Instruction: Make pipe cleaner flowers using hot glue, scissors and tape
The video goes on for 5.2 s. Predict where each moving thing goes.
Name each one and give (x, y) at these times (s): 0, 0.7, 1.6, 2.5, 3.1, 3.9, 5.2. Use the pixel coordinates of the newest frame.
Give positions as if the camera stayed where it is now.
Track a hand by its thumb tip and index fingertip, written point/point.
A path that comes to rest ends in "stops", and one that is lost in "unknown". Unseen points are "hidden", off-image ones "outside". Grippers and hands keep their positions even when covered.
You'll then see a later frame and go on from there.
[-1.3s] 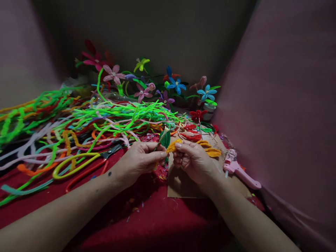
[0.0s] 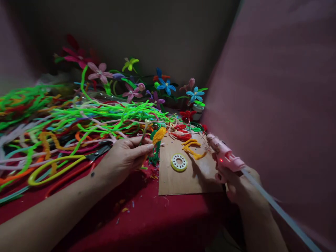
pink hot glue gun: hidden (168, 135) (170, 141) (169, 142) (168, 142) (169, 142) (164, 142)
orange pipe cleaner petal: (159, 136) (133, 118) (139, 124) stops
thin wire stem with pale stamen tip: (144, 133) (119, 121) (125, 123) stops
left hand: (155, 145)/(152, 148) (135, 129)/(131, 129) (139, 134)/(136, 137) (140, 135)/(136, 136) (141, 136)/(137, 138) stops

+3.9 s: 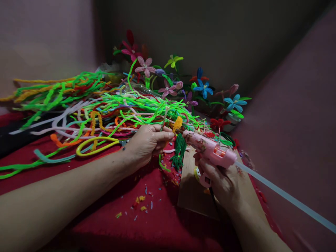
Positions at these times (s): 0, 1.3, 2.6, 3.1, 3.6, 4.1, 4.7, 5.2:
pink hot glue gun: (213, 152) (212, 153) (227, 153) (251, 193) (245, 183) (265, 201) stops
orange pipe cleaner petal: (177, 124) (177, 125) (178, 125) (181, 127) (187, 132) (200, 146) (200, 154) (205, 154)
thin wire stem with pale stamen tip: (165, 120) (165, 120) (165, 118) (168, 122) (173, 127) (182, 139) (183, 141) (190, 141)
left hand: (176, 136)/(172, 137) (175, 136)/(172, 138) (176, 135)/(171, 137) (178, 138)/(174, 140) (184, 144)/(178, 145) (190, 156)/(186, 162) (193, 155)/(192, 160) (190, 149)/(190, 159)
right hand: (200, 160)/(194, 157) (201, 157)/(189, 157) (212, 162)/(207, 155) (249, 204)/(247, 192) (243, 183)/(236, 169) (191, 158)/(190, 149) (204, 154)/(207, 151) (211, 153)/(213, 149)

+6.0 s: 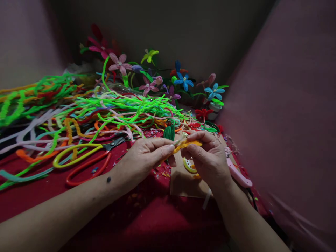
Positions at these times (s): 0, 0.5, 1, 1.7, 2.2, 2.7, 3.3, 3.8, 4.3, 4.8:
orange pipe cleaner petal: (187, 145) (189, 144) (192, 145) (191, 146) (190, 148) (184, 141) (178, 133) (167, 122) (166, 122) (175, 129)
orange pipe cleaner petal: hidden hidden hidden hidden hidden hidden hidden (197, 165) (207, 141) (186, 144)
thin wire stem with pale stamen tip: (177, 144) (178, 145) (180, 146) (179, 146) (179, 146) hidden hidden (157, 152) (163, 145) (165, 155)
left hand: (176, 146)/(179, 160) (177, 149)/(182, 155) (178, 151)/(183, 150) (178, 157)/(179, 148) (174, 155)/(175, 154) (173, 149)/(174, 158) (173, 144)/(170, 160) (167, 136)/(170, 144) (170, 137)/(174, 145) (178, 145)/(179, 159)
right hand: (188, 146)/(191, 141) (183, 148)/(190, 140) (183, 148)/(191, 142) (181, 146)/(190, 143) (178, 149)/(188, 147) (175, 151)/(178, 146) (181, 146)/(181, 137) (204, 162)/(198, 162) (206, 146)/(207, 144) (187, 152)/(188, 152)

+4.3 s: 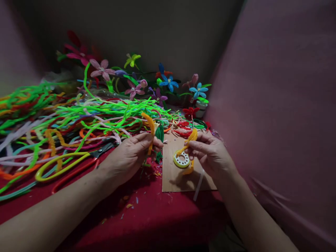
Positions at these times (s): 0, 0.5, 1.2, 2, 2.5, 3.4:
pink hot glue gun: (216, 160) (216, 160) (225, 153) (177, 135) (177, 138) (175, 139)
orange pipe cleaner petal: (150, 124) (157, 129) (150, 121) (127, 106) (133, 110) (134, 110)
orange pipe cleaner petal: (192, 138) (172, 143) (167, 135) (143, 117) (147, 121) (146, 122)
thin wire stem with pale stamen tip: (149, 146) (150, 155) hidden hidden hidden hidden
left hand: (156, 137)/(160, 144) (162, 144)/(163, 157) (155, 139)/(156, 146) (134, 121)/(136, 128) (138, 125)/(141, 134) (139, 125)/(141, 134)
right hand: (189, 142)/(191, 141) (171, 150)/(173, 150) (220, 159)/(222, 149) (174, 143)/(166, 137) (169, 148)/(166, 137) (168, 148)/(162, 130)

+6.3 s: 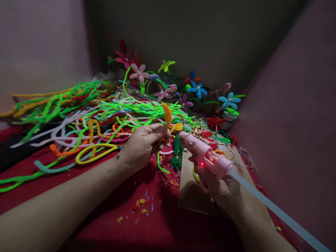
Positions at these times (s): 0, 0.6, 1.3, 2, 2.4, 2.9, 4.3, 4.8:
pink hot glue gun: (207, 155) (225, 166) (242, 175) (274, 199) stops
orange pipe cleaner petal: (167, 114) (167, 112) (172, 116) (175, 125) (188, 138) (191, 139) (192, 141) (187, 140)
orange pipe cleaner petal: (177, 128) (178, 126) (186, 130) (201, 153) (194, 158) (195, 155) (196, 157) (197, 151)
left hand: (169, 129)/(170, 139) (169, 129)/(171, 136) (173, 134)/(176, 142) (183, 142)/(184, 150) (193, 154)/(196, 170) (191, 154)/(198, 173) (193, 157)/(197, 171) (191, 160)/(196, 164)
right hand: (194, 167)/(190, 156) (221, 180)/(219, 168) (249, 176)/(244, 169) (212, 145)/(213, 148) (197, 148)/(203, 147) (197, 147)/(207, 140) (200, 147)/(212, 141) (203, 138)/(206, 140)

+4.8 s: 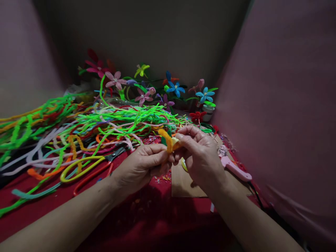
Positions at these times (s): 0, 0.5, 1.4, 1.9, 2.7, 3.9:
pink hot glue gun: (233, 167) (233, 167) (233, 167) (233, 167) (223, 158) (192, 142)
orange pipe cleaner petal: (166, 138) (167, 147) (155, 131) (164, 138) (158, 128) (133, 110)
orange pipe cleaner petal: (175, 145) (181, 140) (170, 126) (179, 139) (172, 130) (146, 109)
orange pipe cleaner petal: hidden hidden (204, 163) (188, 145) (185, 141) (155, 117)
thin wire stem with pale stamen tip: (173, 143) (173, 143) (162, 149) (165, 158) hidden hidden
left hand: (172, 154)/(177, 157) (170, 156)/(173, 160) (165, 145)/(165, 148) (171, 153)/(174, 158) (165, 144)/(166, 151) (142, 124)/(145, 131)
right hand: (177, 133)/(180, 134) (176, 155)/(176, 146) (203, 166)/(203, 168) (190, 142)/(195, 146) (229, 167)/(226, 155) (186, 153)/(180, 155)

